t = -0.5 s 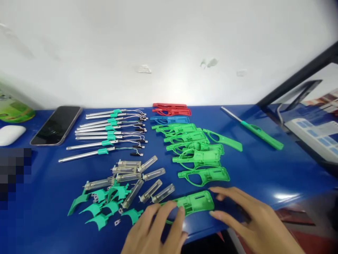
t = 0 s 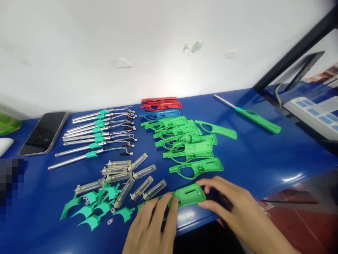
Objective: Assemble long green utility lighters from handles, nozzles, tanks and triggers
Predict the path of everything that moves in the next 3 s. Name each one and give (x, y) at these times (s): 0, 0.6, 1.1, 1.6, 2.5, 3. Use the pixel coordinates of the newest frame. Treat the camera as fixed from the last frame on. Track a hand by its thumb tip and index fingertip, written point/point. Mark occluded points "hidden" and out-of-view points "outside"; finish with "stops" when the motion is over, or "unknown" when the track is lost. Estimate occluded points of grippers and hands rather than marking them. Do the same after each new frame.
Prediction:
green handle half: (182, 197) (168, 196) (134, 189) (115, 189) (106, 191) (110, 187)
small dark screwdriver: (224, 200) (210, 200) (178, 176) (172, 177) (160, 179) (163, 182)
left hand: (162, 219)/(174, 202) (145, 217)/(152, 200) (111, 209)/(120, 194) (92, 207)/(103, 195) unknown
right hand: (199, 198)/(195, 185) (179, 200)/(176, 188) (150, 182)/(147, 181) (128, 189)/(132, 181) (132, 173)/(129, 174) (135, 175)/(130, 177)

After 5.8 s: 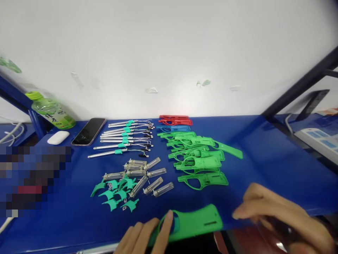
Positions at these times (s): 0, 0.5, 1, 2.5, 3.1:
green utility lighter body: hidden (178, 233) (176, 225) (180, 231) (181, 233)
small dark screwdriver: hidden (267, 236) (251, 217) (228, 219) (228, 212)

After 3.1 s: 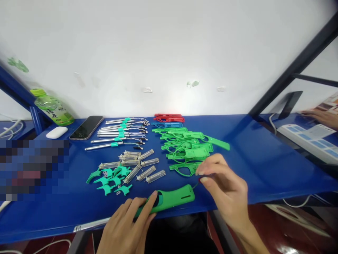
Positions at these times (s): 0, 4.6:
right hand: (202, 176)/(198, 173) (213, 179)/(220, 172)

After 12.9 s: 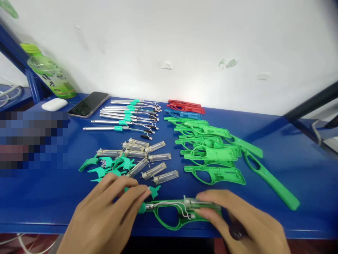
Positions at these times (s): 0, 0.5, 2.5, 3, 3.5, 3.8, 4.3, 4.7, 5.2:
green utility lighter body: (182, 213) (186, 214) hidden hidden (220, 193) (219, 191) (219, 188) (210, 187) (211, 186)
green handle cover half: (269, 179) (269, 179) (269, 179) (269, 179) (269, 179) (269, 179) (274, 181) (265, 170) (255, 168)
metal nozzle with wires: (142, 207) (128, 207) (110, 131) (113, 135) (114, 136) (113, 134) (105, 128) stops
clear fuel tank: (198, 203) (184, 179) stops
small dark screwdriver: (235, 228) (243, 246) hidden hidden (273, 216) (270, 213) (306, 211) (284, 189) (270, 148)
left hand: (136, 195)/(150, 190) (138, 213)/(151, 200) (123, 131)/(124, 131) (123, 137)/(124, 137) (124, 136)/(126, 136) (126, 134)/(126, 134) (146, 157)/(156, 152) (185, 205)/(190, 189) (215, 222)/(218, 205)
right hand: (200, 207)/(197, 203) (204, 224)/(199, 203) unknown

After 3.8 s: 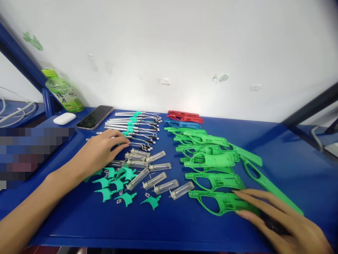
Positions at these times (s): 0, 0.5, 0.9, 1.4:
green utility lighter body: (222, 202) (221, 198) (212, 197) (213, 196)
green handle cover half: (269, 185) (275, 191) (266, 179) (256, 177)
metal nozzle with wires: (117, 145) (110, 140) stops
small dark screwdriver: (274, 225) (310, 222) (285, 198) (269, 156)
left hand: (129, 144)/(129, 145) (147, 167)/(156, 162) (185, 216)/(190, 199) (217, 235)/(219, 216)
right hand: (243, 215)/(234, 196) (270, 203)/(264, 185) (262, 182)/(255, 172) (252, 148)/(245, 143)

